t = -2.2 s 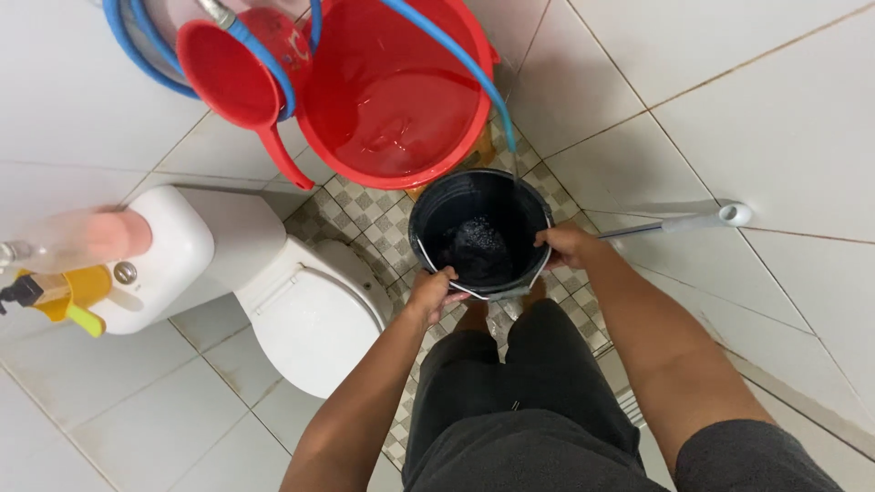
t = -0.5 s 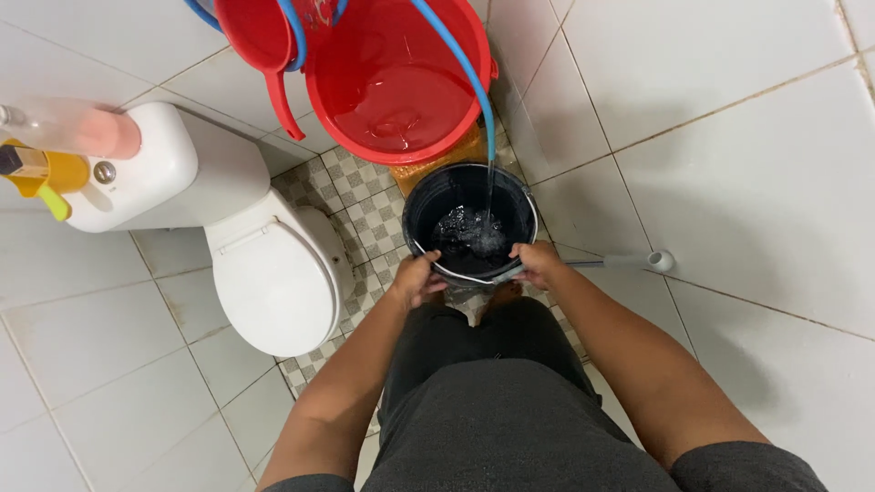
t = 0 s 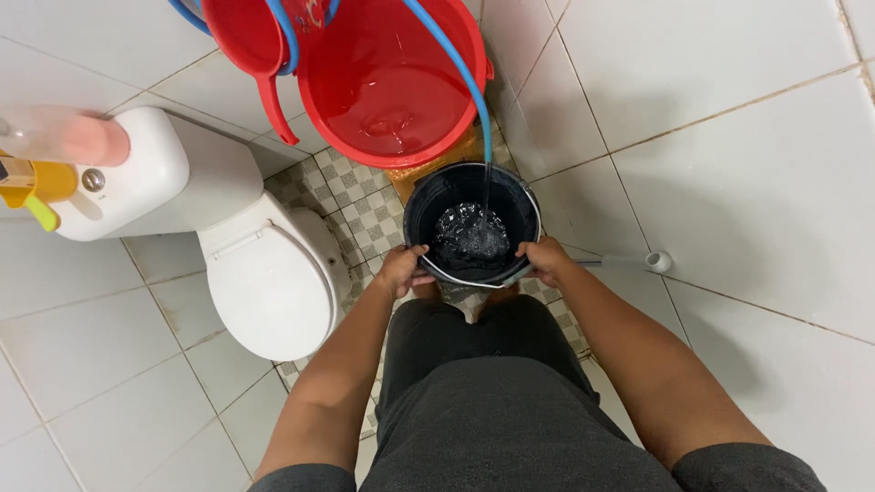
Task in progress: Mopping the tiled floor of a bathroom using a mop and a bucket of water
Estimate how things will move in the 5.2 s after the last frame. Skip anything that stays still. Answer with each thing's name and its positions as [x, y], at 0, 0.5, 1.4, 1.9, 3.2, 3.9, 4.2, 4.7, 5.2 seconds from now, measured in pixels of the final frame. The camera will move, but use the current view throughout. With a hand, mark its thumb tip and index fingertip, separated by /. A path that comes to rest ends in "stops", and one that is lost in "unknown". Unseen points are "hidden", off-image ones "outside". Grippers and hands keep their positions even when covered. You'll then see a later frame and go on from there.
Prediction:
black plastic bucket: [473, 225] [474, 221] [476, 210] stops
left hand: [430, 242]/[422, 246] [433, 232]/[425, 240] [440, 255]/[438, 254] stops
right hand: [512, 251]/[519, 247] [522, 243]/[525, 236] [524, 222]/[527, 212] [528, 213]/[533, 205] [533, 213]/[538, 207] [536, 225]/[540, 219] stops

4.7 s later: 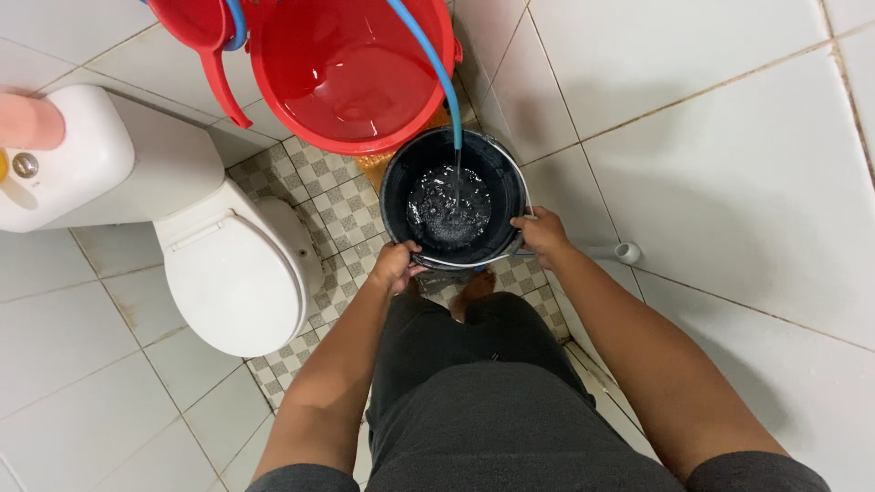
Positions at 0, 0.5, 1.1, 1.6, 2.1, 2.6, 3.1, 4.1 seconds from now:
black plastic bucket: [454, 198] [454, 204] [459, 201] [460, 202] [460, 203] [460, 205] [457, 204] [402, 211]
left hand: [421, 246]/[416, 240] [421, 248]/[414, 243] [426, 250]/[420, 244] [428, 250]/[422, 247] [432, 250]/[425, 249] [435, 251]/[427, 252] [437, 250]/[423, 253] [376, 245]/[375, 242]
right hand: [505, 217]/[520, 210] [505, 218]/[518, 213] [510, 215]/[518, 213] [516, 209]/[524, 207] [516, 210]/[523, 209] [514, 209]/[521, 209] [519, 205]/[536, 198] unknown

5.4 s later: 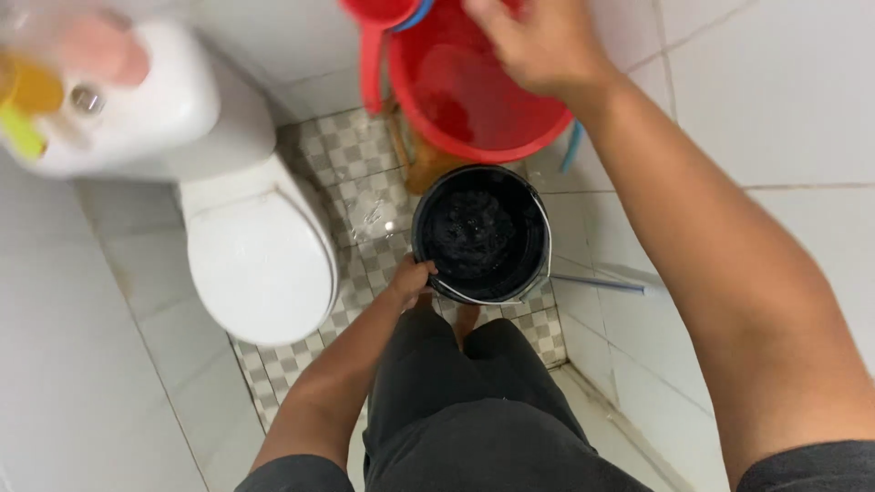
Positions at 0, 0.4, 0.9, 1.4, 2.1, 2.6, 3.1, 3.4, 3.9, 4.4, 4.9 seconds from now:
black plastic bucket: [480, 235] [386, 270] [261, 308] [226, 309] [232, 302] [216, 322] stops
clear bottle of orange liquid: hidden hidden [188, 180] [188, 180] [198, 173] [103, 207] outside outside [200, 355] [242, 319] [263, 333]
white bottle cap: hidden hidden [175, 170] [175, 170] [136, 180] [99, 191] outside outside [95, 365] [135, 371] [141, 385]
left hand: [437, 267]/[432, 253] [378, 322]/[376, 318] [289, 352]/[289, 346] [251, 355]/[257, 347] [248, 351]/[260, 343] [126, 367]/[134, 371] outside outside [97, 358]/[83, 359] [139, 375]/[131, 354] [120, 382]/[148, 383]
right hand: [488, 10]/[501, 13] [505, 211]/[502, 201] [362, 226]/[356, 220] [186, 218]/[185, 211] [190, 180]/[200, 164] [104, 200]/[97, 188] outside [10, 393]/outside [175, 394]/[155, 359] [222, 365]/[223, 309] [247, 369]/[253, 322]

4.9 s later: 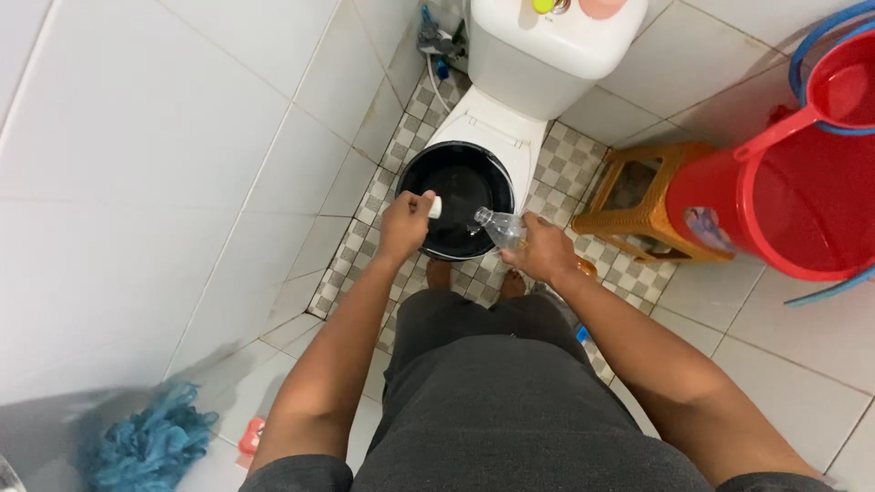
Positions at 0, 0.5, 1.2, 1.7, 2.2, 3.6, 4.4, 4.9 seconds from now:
clear bottle of orange liquid: [530, 243] [515, 253] [501, 247] [498, 244] [494, 239] [496, 239] [494, 234] [509, 230]
white bottle cap: [433, 206] [389, 228] [381, 221] [384, 216] [385, 215] [415, 180] [442, 184] [458, 181]
left hand: [430, 194]/[427, 209] [388, 220]/[388, 229] [383, 213]/[384, 223] [385, 208]/[387, 217] [387, 206]/[388, 215] [420, 178]/[426, 171] [452, 183]/[455, 178] [467, 193]/[483, 178]
right hand: [499, 256]/[523, 230] [488, 265]/[517, 249] [474, 261]/[509, 243] [471, 256]/[505, 240] [467, 252]/[501, 235] [470, 237]/[488, 216] [462, 241]/[482, 221] [478, 237]/[496, 214]

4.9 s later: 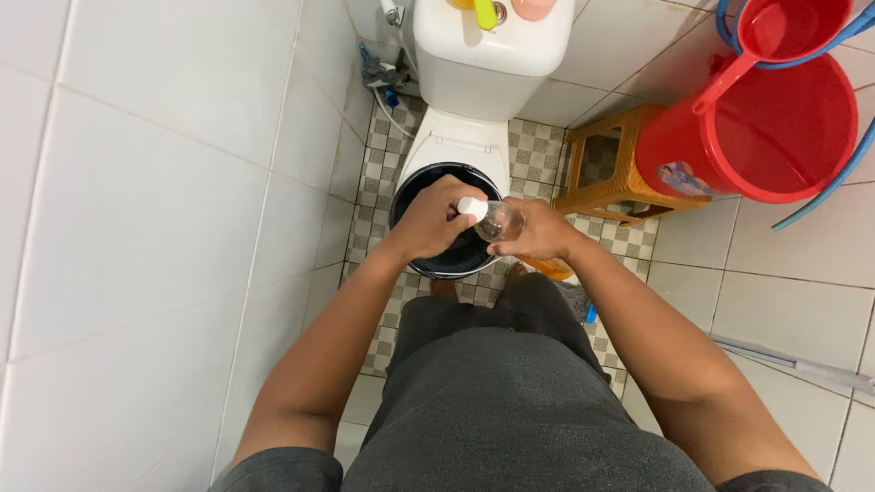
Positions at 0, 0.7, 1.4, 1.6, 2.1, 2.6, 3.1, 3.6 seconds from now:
black plastic bucket: [446, 221] [446, 221] [446, 221] [446, 221] [449, 221] [437, 228] [431, 221] [466, 234]
clear bottle of orange liquid: [520, 238] [544, 174] [475, 114] [469, 117] stops
white bottle cap: [472, 209] [530, 130] [482, 100] [476, 100] stops
mop with grey and blue head: [725, 343] [725, 343] [725, 343] [725, 343] [725, 343] [725, 343] [725, 343] outside
left hand: [475, 216]/[485, 197] [520, 163]/[516, 146] [428, 273]/[394, 272] [436, 276]/[404, 285] [463, 269]/[447, 246] [497, 269]/[484, 250] [499, 256]/[479, 247] [478, 224]/[461, 247]
right hand: [493, 253]/[503, 226] [535, 200]/[517, 174] [467, 131]/[475, 103] [464, 129]/[474, 106] [474, 134]/[499, 122] [602, 347]/[610, 360] [674, 403]/[681, 410] [795, 356]/[792, 373]

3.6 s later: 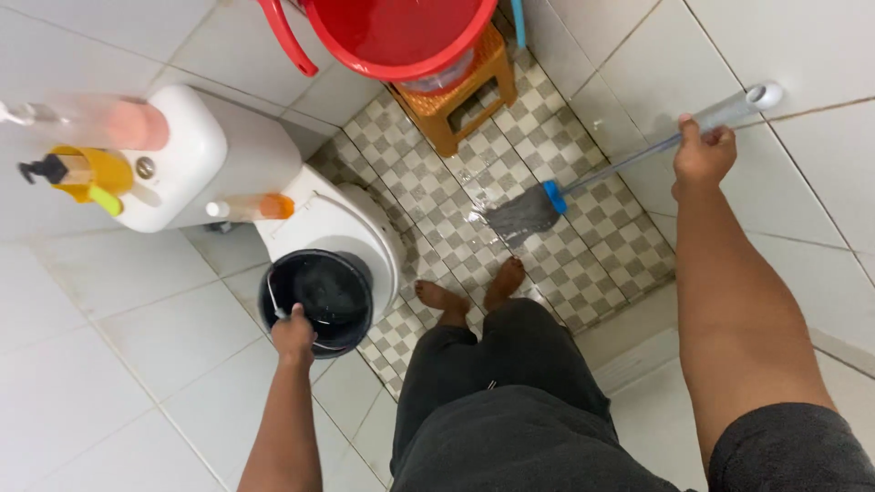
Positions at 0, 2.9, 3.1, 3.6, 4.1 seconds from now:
black plastic bucket: [316, 302] [533, 248] [527, 256] [526, 289] [517, 313]
mop with grey and blue head: [636, 156] [678, 449] [685, 462] [580, 297] [582, 278]
off-white door with metal knob: [656, 424] [656, 424] [656, 424] [656, 424] outside
left hand: [296, 302]/[310, 323] [523, 265]/[518, 260] [517, 282]/[530, 273] [543, 324]/[529, 304] [536, 339]/[531, 318]
right hand: [686, 114]/[701, 132] outside outside outside outside

